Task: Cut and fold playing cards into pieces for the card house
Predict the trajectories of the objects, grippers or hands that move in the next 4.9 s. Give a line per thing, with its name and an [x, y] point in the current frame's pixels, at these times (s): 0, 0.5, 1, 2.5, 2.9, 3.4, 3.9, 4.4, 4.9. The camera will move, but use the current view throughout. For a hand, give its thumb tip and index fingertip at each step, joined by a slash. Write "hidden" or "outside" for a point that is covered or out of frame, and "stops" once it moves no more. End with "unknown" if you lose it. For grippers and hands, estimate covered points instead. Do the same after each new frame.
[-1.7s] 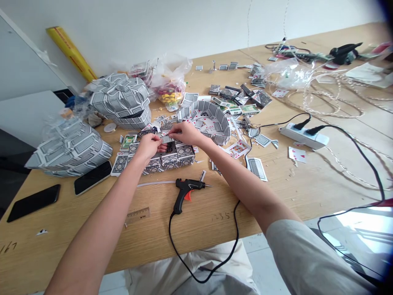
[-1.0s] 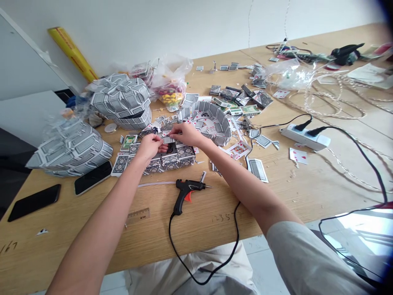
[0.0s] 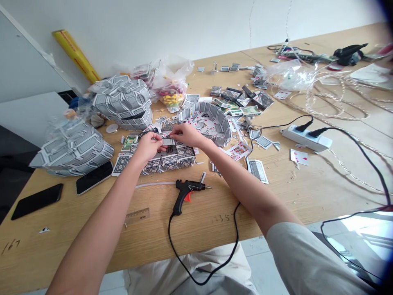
left hand: [163, 143]/[161, 140] [164, 148]/[166, 144] [165, 146]/[167, 144] [170, 148]/[167, 142] stops
right hand: [172, 137]/[171, 138] [172, 137]/[171, 138] [173, 137]/[171, 139] [172, 137]/[172, 139] [173, 136]/[173, 138] [178, 133]/[171, 134] stops

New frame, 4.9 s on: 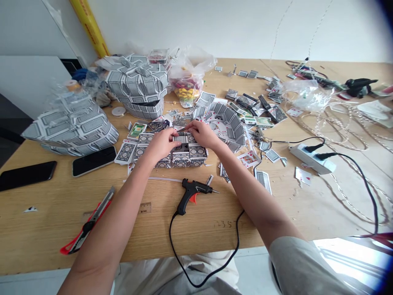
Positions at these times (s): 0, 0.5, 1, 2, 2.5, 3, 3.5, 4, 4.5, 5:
small folded grey card piece: [181, 139] [181, 140] [181, 140] [180, 139] [175, 134] [173, 135] [175, 139] [189, 167] [181, 171] [181, 171]
left hand: [180, 144]/[179, 138] [180, 144]/[179, 140] [180, 144]/[179, 141] [180, 143]/[177, 140] [174, 138]/[173, 136] [171, 139]/[170, 135] [174, 145]/[173, 142] [187, 173]/[188, 169] [125, 144]/[124, 146] [132, 154]/[120, 152]

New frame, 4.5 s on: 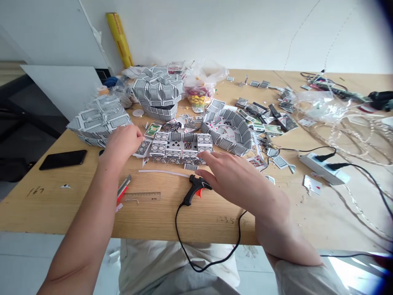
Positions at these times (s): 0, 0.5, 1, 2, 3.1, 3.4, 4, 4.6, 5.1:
jack of diamonds playing card: [143, 148] [143, 146] [144, 143] [197, 123] [209, 105] [210, 109] [204, 112] [202, 126] [201, 123]
left hand: [144, 139]/[144, 141] [148, 149]/[138, 147] [147, 148]/[137, 148] [198, 118]/[205, 125] [201, 125]/[204, 118] [200, 124]/[205, 115] [189, 107]/[198, 119] [210, 142]/[212, 114] [209, 140]/[208, 119]
right hand: [200, 171]/[202, 165] [195, 187]/[199, 182] [196, 188]/[201, 182] [189, 151]/[205, 96] [201, 135]/[216, 94] [202, 134]/[225, 85] [206, 131]/[222, 92] [206, 129]/[209, 108] [202, 132]/[208, 110]

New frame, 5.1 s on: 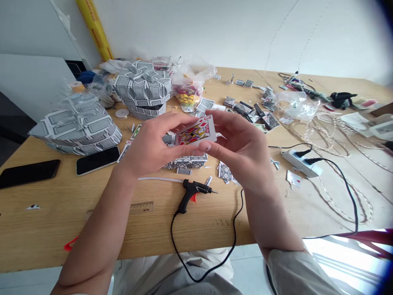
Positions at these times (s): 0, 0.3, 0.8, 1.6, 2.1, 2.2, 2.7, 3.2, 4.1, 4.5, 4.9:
jack of diamonds playing card: [196, 132] [198, 133] [200, 132] [208, 130] [207, 132] [207, 132] [214, 130] [216, 129] [219, 127] [216, 127] [216, 127]
left hand: [206, 150]/[202, 127] [207, 150]/[203, 129] [207, 150]/[200, 139] [207, 137]/[203, 131] [211, 141]/[215, 125] [212, 141]/[218, 123] [212, 137]/[223, 128] [214, 138]/[224, 130] [213, 138]/[215, 130] [212, 134]/[212, 125] [214, 137]/[210, 130]
right hand: [200, 145]/[203, 117] [199, 142]/[205, 119] [200, 145]/[206, 131] [204, 136]/[212, 127] [213, 128]/[221, 122] [214, 127]/[222, 122] [216, 127]/[225, 124] [215, 128]/[227, 123] [226, 123]/[240, 114] [224, 123]/[232, 116] [219, 128]/[229, 134]

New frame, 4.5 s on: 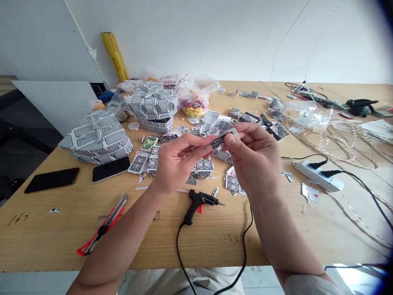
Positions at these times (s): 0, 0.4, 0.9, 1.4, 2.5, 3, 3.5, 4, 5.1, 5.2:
jack of diamonds playing card: [217, 140] [217, 141] [211, 143] [211, 143] [215, 140] [216, 138] [217, 138] [213, 141] [202, 145] [202, 145]
left hand: [214, 147]/[214, 139] [215, 149]/[212, 143] [217, 151]/[209, 138] [217, 151]/[209, 158] [215, 150]/[207, 159] [211, 149]/[202, 159] [210, 153]/[200, 159] [214, 158]/[204, 142] [203, 147]/[197, 138] [203, 147]/[198, 139]
right hand: [224, 138]/[232, 130] [220, 142]/[230, 146] [215, 144]/[226, 147] [213, 142]/[224, 148] [219, 137]/[228, 147] [224, 135]/[231, 144] [217, 138]/[220, 156] [224, 128]/[218, 154] [206, 139]/[219, 157] [205, 139]/[219, 156]

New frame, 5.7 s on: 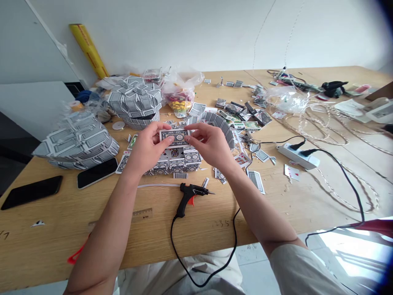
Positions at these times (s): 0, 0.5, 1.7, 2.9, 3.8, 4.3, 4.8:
jack of diamonds playing card: [174, 137] [176, 143] [192, 123] [189, 199] [198, 207] [190, 178] [182, 176]
black-patterned playing card: [123, 163] [123, 163] [127, 160] [160, 170] [167, 175] [170, 175] [167, 191]
black hot glue gun: [189, 193] [189, 193] [189, 193] [189, 193] [207, 187] [205, 200] [208, 191]
left hand: [175, 139]/[172, 130] [177, 145]/[174, 147] [130, 164]/[122, 164] [160, 177]/[161, 161] [172, 180]/[169, 163] [173, 178]/[171, 177] [174, 185]/[175, 173]
right hand: [185, 138]/[183, 129] [184, 142]/[183, 144] [201, 127]/[192, 119] [193, 201]/[183, 193] [196, 208]/[201, 209] [194, 179]/[191, 182] [180, 177]/[185, 177]

